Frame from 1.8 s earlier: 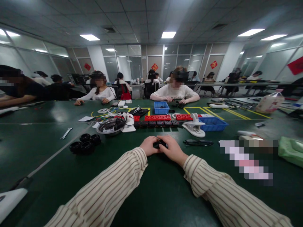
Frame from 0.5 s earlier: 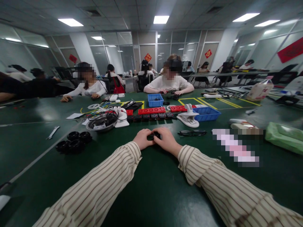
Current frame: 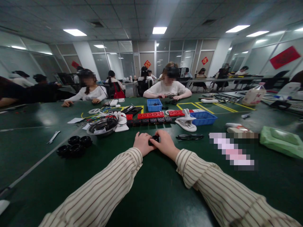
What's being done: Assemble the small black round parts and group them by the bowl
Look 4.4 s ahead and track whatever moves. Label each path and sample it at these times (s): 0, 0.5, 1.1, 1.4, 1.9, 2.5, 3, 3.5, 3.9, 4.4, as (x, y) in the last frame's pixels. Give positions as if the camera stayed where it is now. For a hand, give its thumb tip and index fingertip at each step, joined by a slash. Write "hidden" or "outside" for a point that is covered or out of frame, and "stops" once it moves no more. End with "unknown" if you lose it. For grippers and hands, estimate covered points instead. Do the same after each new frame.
right hand: (151, 140)/(155, 137) (151, 139)/(154, 133) (151, 139)/(152, 132) (151, 139)/(154, 138) (152, 139)/(153, 132) (155, 144)/(149, 140) (151, 140)/(153, 139) (152, 139)/(155, 136) (153, 138)/(152, 135) (154, 139)/(152, 139)

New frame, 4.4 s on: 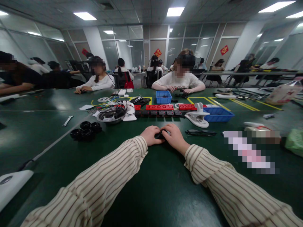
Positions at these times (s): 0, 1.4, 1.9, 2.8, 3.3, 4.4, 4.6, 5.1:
left hand: (164, 141)/(162, 135) (165, 140)/(162, 133) (164, 140)/(160, 133) (165, 140)/(162, 130) (164, 139)/(160, 129) (163, 139)/(159, 134) (163, 137)/(159, 130) (163, 139)/(161, 130)
right hand: (162, 131)/(160, 131) (164, 130)/(160, 128) (162, 129)/(161, 130) (163, 130)/(163, 125) (163, 131)/(160, 129) (163, 132)/(159, 128) (160, 132)/(162, 125) (161, 133)/(160, 127)

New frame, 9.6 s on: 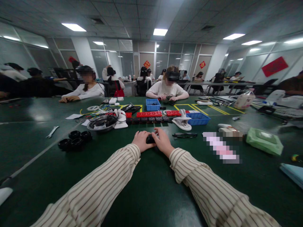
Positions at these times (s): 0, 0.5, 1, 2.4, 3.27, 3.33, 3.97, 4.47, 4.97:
right hand: (153, 133)/(154, 129) (151, 135)/(152, 135) (152, 133)/(153, 131) (248, 130)/(264, 132) (249, 141)/(248, 139) (249, 142)/(250, 141) (256, 134)/(274, 140) (189, 124)/(188, 123) (153, 136)/(154, 133)

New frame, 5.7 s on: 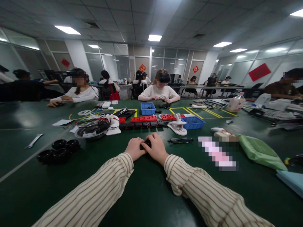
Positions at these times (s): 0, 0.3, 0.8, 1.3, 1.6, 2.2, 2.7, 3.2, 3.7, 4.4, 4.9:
left hand: (146, 149)/(145, 144) (147, 150)/(147, 145) (149, 150)/(146, 144) (150, 153)/(146, 142) (148, 151)/(145, 145) stops

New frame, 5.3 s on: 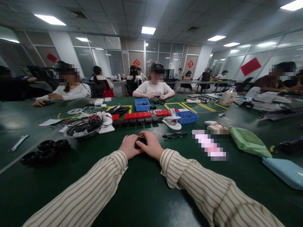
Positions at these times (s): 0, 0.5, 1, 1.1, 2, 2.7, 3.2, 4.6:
right hand: (138, 142)/(139, 135) (141, 143)/(137, 142) (138, 141)/(142, 139) (140, 142)/(140, 141) (140, 142)/(139, 140) (139, 142)/(141, 140) (139, 139)/(143, 137) (140, 141)/(140, 135)

